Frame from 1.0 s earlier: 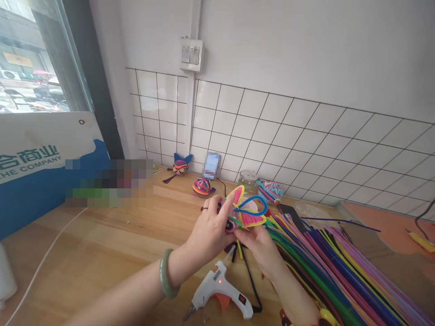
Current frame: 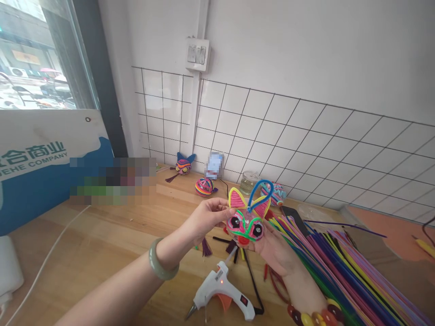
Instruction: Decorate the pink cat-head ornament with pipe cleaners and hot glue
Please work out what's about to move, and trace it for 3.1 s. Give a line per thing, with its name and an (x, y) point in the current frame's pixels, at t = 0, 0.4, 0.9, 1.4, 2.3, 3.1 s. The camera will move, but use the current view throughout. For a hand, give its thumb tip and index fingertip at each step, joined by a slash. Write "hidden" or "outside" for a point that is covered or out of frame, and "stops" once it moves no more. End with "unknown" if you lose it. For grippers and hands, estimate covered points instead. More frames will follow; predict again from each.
pink cat-head ornament: (246, 223) (245, 227) (242, 226) (246, 221) (246, 220) (224, 195)
left hand: (240, 211)/(236, 212) (238, 207)/(240, 210) (240, 210)/(237, 214) (247, 235)/(246, 208) (250, 242)/(242, 206) (228, 211)/(220, 186)
right hand: (260, 222)/(247, 216) (260, 225)/(247, 217) (258, 226)/(245, 216) (261, 222)/(248, 212) (259, 219)/(252, 211) (275, 212)/(269, 210)

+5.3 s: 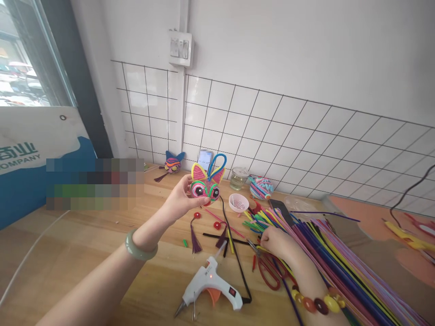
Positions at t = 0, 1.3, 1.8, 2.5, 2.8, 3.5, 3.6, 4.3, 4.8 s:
pink cat-head ornament: (205, 187) (212, 194) (214, 195) (214, 196) (214, 196) (214, 197) (214, 197) (216, 199) (220, 206)
red pipe cleaner: hidden hidden hidden hidden hidden hidden hidden (269, 230) (284, 213)
bundle of multicolored pipe cleaners: (328, 261) (328, 261) (325, 261) (334, 262) (336, 263) (327, 262) (326, 261) (332, 263) (332, 263)
left hand: (212, 199)/(202, 181) (218, 207)/(209, 187) (219, 210)/(209, 187) (219, 210)/(211, 188) (220, 209)/(211, 189) (219, 211)/(211, 189) (219, 211)/(211, 189) (222, 214)/(212, 194) (226, 223)/(218, 198)
right hand: (262, 240)/(266, 247) (260, 231)/(261, 241) (257, 229)/(260, 225) (272, 216)/(268, 215) (265, 227)/(265, 231) (277, 229)/(271, 225) (278, 228)/(273, 225) (266, 223)/(269, 226) (276, 208)/(271, 207)

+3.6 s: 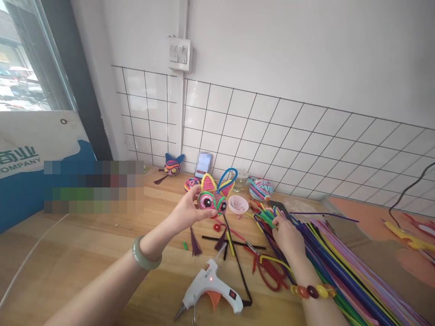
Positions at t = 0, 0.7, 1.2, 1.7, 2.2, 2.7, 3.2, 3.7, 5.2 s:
pink cat-head ornament: (213, 198) (215, 201) (220, 207) (230, 217) (235, 227) (238, 230) (241, 229) (241, 231) (238, 217)
red pipe cleaner: hidden (269, 231) (283, 214) (276, 225) (251, 229) (253, 220) (254, 220) (252, 220) (260, 214)
left hand: (219, 213)/(210, 190) (221, 215)/(212, 195) (226, 225)/(217, 200) (235, 240)/(228, 204) (239, 251)/(238, 213) (243, 257)/(242, 215) (243, 255)/(237, 216) (244, 254)/(250, 219) (234, 241)/(226, 210)
right hand: (278, 229)/(272, 226) (266, 224)/(269, 228) (275, 209)/(271, 208) (272, 225)/(265, 237) (258, 229)/(254, 232) (255, 229)/(249, 226) (259, 229)/(250, 225) (261, 229)/(250, 224) (273, 227)/(257, 218)

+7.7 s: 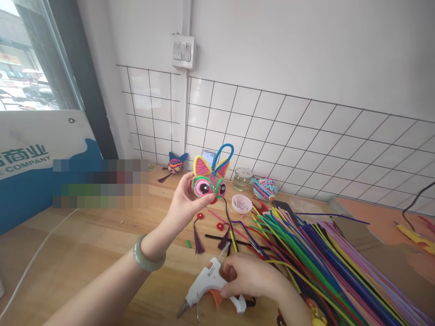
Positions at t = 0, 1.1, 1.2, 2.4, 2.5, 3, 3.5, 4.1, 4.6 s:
pink cat-head ornament: (209, 181) (220, 200) (220, 201) (223, 203) stops
white hot glue gun: (211, 281) (276, 219) (272, 223) (271, 225) (272, 225) (270, 225) (273, 224) (276, 224) (277, 225)
left hand: (215, 195)/(201, 176) (229, 215)/(223, 185) (230, 216)/(225, 185) (232, 217)/(228, 188) stops
right hand: (225, 296)/(231, 289) (272, 230)/(271, 256) (269, 234)/(274, 264) (264, 237)/(260, 225) (263, 238)/(260, 225) (263, 239)/(260, 224) (265, 238)/(261, 217) stops

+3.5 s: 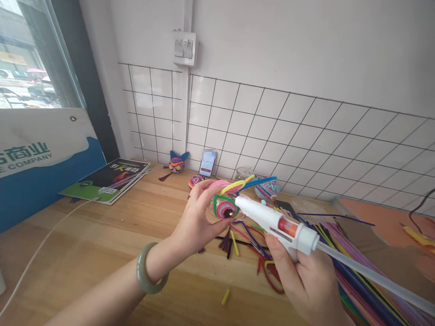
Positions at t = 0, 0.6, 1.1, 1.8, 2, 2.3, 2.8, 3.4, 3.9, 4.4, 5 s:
pink cat-head ornament: (224, 202) (224, 202) (224, 202) (224, 202) (224, 202) (225, 201) (225, 202) (224, 199) (208, 180) (190, 168) (210, 181)
white hot glue gun: (276, 225) (279, 224) (281, 225) (279, 225) (278, 225) (279, 225) (278, 226) (288, 220) (283, 205) (206, 264) (218, 272)
left hand: (233, 218)/(230, 186) (232, 218)/(229, 187) (232, 219)/(228, 187) (232, 218)/(227, 186) (232, 219)/(227, 187) (232, 220)/(226, 187) (232, 220)/(227, 188) (230, 217)/(222, 186) (215, 193)/(199, 175) (196, 175)/(181, 166) (216, 193)/(202, 176)
right hand: (266, 239)/(263, 217) (268, 239)/(264, 217) (269, 238)/(265, 214) (266, 241)/(263, 219) (267, 240)/(263, 219) (268, 240)/(266, 218) (266, 241)/(264, 220) (278, 235)/(273, 235) (291, 203)/(275, 215) (205, 254)/(210, 274) (253, 246)/(257, 253)

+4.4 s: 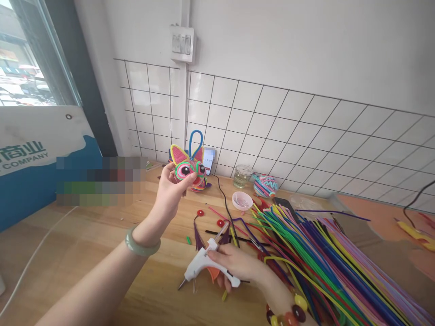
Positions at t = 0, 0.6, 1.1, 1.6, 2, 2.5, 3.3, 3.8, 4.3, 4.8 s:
pink cat-head ornament: (190, 167) (210, 180) (242, 218) (246, 226) (247, 227) stops
white hot glue gun: (207, 261) (223, 266) stops
red pipe cleaner: (261, 249) (260, 246) (259, 216) (257, 217) (256, 217) (260, 217) (265, 216) (265, 216) (267, 218) (271, 217)
left hand: (196, 174)/(181, 164) (217, 191)/(202, 174) (249, 239)/(239, 206) (251, 248)/(249, 210) (254, 255)/(250, 212) (256, 253)/(251, 212) (252, 250)/(248, 215) (252, 251)/(244, 206) (254, 254)/(252, 216) (256, 249)/(250, 214)
right hand: (205, 251)/(211, 271) (253, 243)/(256, 249) (265, 222)/(257, 218) (264, 226)/(252, 219) (264, 227)/(250, 219) (265, 227)/(250, 220) (269, 227)/(253, 222) (269, 228)/(253, 221) (267, 227)/(258, 224) (273, 224)/(265, 220)

